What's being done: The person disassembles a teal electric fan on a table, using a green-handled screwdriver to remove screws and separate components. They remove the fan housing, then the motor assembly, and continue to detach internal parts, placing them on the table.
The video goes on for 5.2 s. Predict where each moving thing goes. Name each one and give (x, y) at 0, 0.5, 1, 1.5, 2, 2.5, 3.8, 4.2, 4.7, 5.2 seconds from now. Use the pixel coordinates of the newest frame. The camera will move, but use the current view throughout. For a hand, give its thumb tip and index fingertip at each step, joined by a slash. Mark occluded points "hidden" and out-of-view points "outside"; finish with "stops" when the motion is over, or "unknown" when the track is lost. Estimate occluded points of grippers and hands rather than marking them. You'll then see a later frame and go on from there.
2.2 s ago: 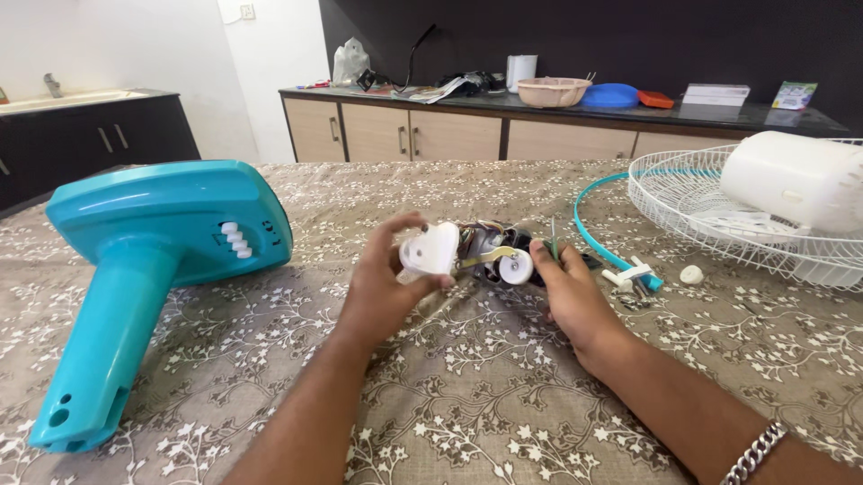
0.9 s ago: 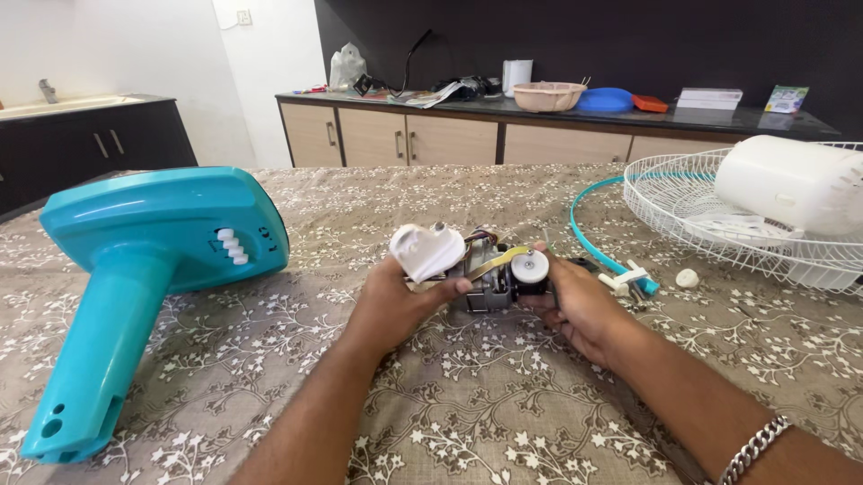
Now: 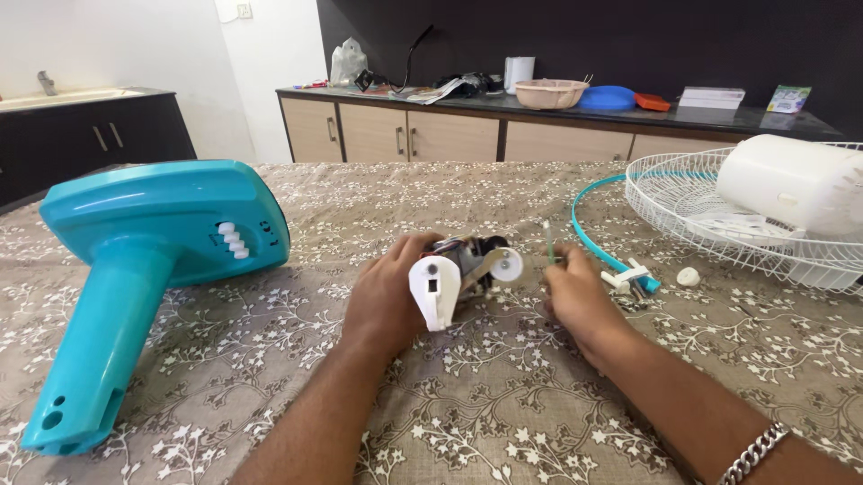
green-handled screwdriver: (552, 252) (553, 232) (537, 240) (525, 233) (525, 229) (518, 228) (529, 239) (527, 242) (517, 247) (521, 256)
curved metal link arm: (481, 267) (469, 256) (474, 256) (473, 257) (477, 261) (503, 280) (495, 288) stops
left hand: (458, 316)/(434, 240) (454, 299)/(421, 236) (446, 308)/(425, 236) (447, 309)/(424, 235) (444, 314)/(428, 238) (447, 303)/(425, 236) (446, 313)/(418, 235) stops
right hand: (545, 271)/(544, 253) (565, 230)/(561, 222) (534, 250)/(537, 236) (518, 245)/(526, 212) (520, 228)/(519, 205) (515, 234)/(517, 209) (534, 251)/(536, 223) (524, 250)/(527, 229) (514, 262)/(514, 238) (508, 268)/(504, 235)

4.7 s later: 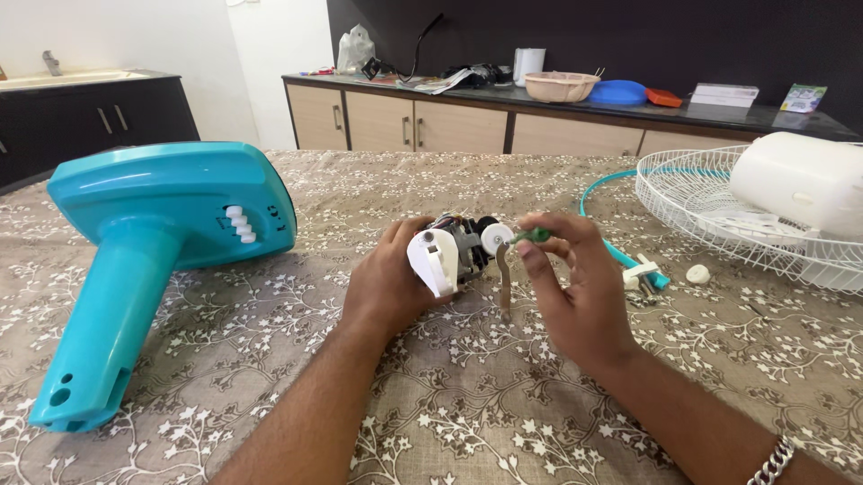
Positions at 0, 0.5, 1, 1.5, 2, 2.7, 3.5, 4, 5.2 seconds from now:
fan motor assembly with white bracket: (456, 249) (456, 250) (455, 250) (462, 257) stops
green-handled screwdriver: (529, 236) (532, 245) (529, 246) (564, 254) (553, 256) (541, 254) (542, 253) (544, 254) (603, 248)
curved metal link arm: (506, 280) (506, 276) (507, 276) (509, 274) (512, 276) (512, 278) (512, 277) (512, 278) (567, 280)
right hand: (525, 252)/(525, 227) (519, 257)/(516, 224) (530, 251)/(531, 229) (524, 250)/(539, 252) (521, 247)/(528, 238) (512, 248)/(516, 243) (510, 248)/(516, 239) (509, 248)/(513, 238) (573, 244)/(572, 236)

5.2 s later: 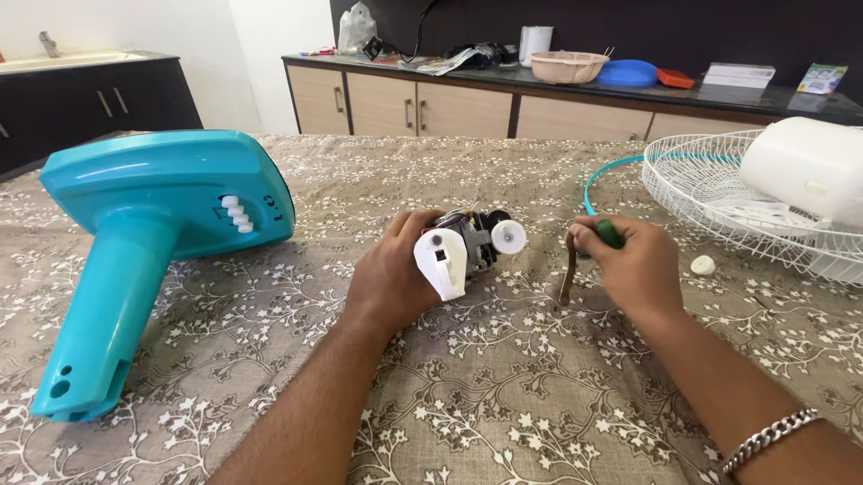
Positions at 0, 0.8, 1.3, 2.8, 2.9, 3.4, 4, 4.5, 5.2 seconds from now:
green-handled screwdriver: (608, 236) (607, 243) (712, 239) (736, 235) (729, 249) (714, 247) (550, 249) (540, 280) (515, 290)
curved metal link arm: (570, 269) (679, 282) stops
left hand: (457, 289)/(438, 218) (460, 292)/(437, 217) (469, 293)/(434, 213) (461, 295)/(433, 213) (464, 292)/(433, 213) (463, 293)/(436, 210) (463, 295)/(441, 212) (447, 277)/(417, 204) (479, 250)/(437, 212)
right hand: (577, 231)/(576, 224) (585, 251)/(584, 242) (685, 260)/(686, 260) (693, 257)/(708, 261) (693, 267)/(715, 268) (666, 262)/(691, 272) (518, 253)/(520, 242) (504, 294)/(518, 225) (478, 303)/(483, 278)

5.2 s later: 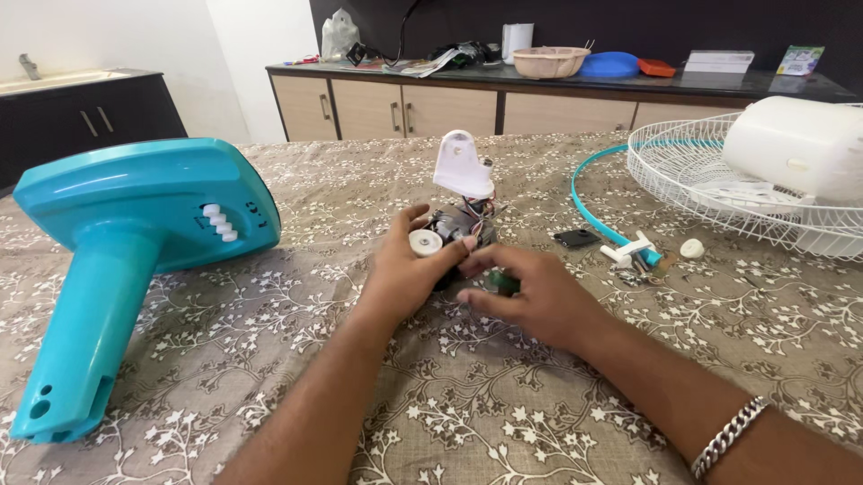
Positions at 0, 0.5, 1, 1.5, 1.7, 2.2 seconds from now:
fan motor assembly with white bracket: (454, 226) (437, 228) (428, 225) (431, 230) (445, 240) (457, 244)
green-handled screwdriver: (503, 283) (546, 216) (511, 259) (504, 260) (506, 254) (511, 251)
left hand: (465, 245)/(423, 209) (416, 220)/(396, 232) (385, 220)/(405, 235) (386, 228)/(425, 245) (400, 226)/(432, 244) (424, 241)/(444, 254)
right hand: (467, 298)/(471, 272) (522, 227)/(506, 211) (498, 219)/(486, 217) (495, 212)/(486, 195) (493, 206)/(467, 198) (502, 208)/(480, 201)

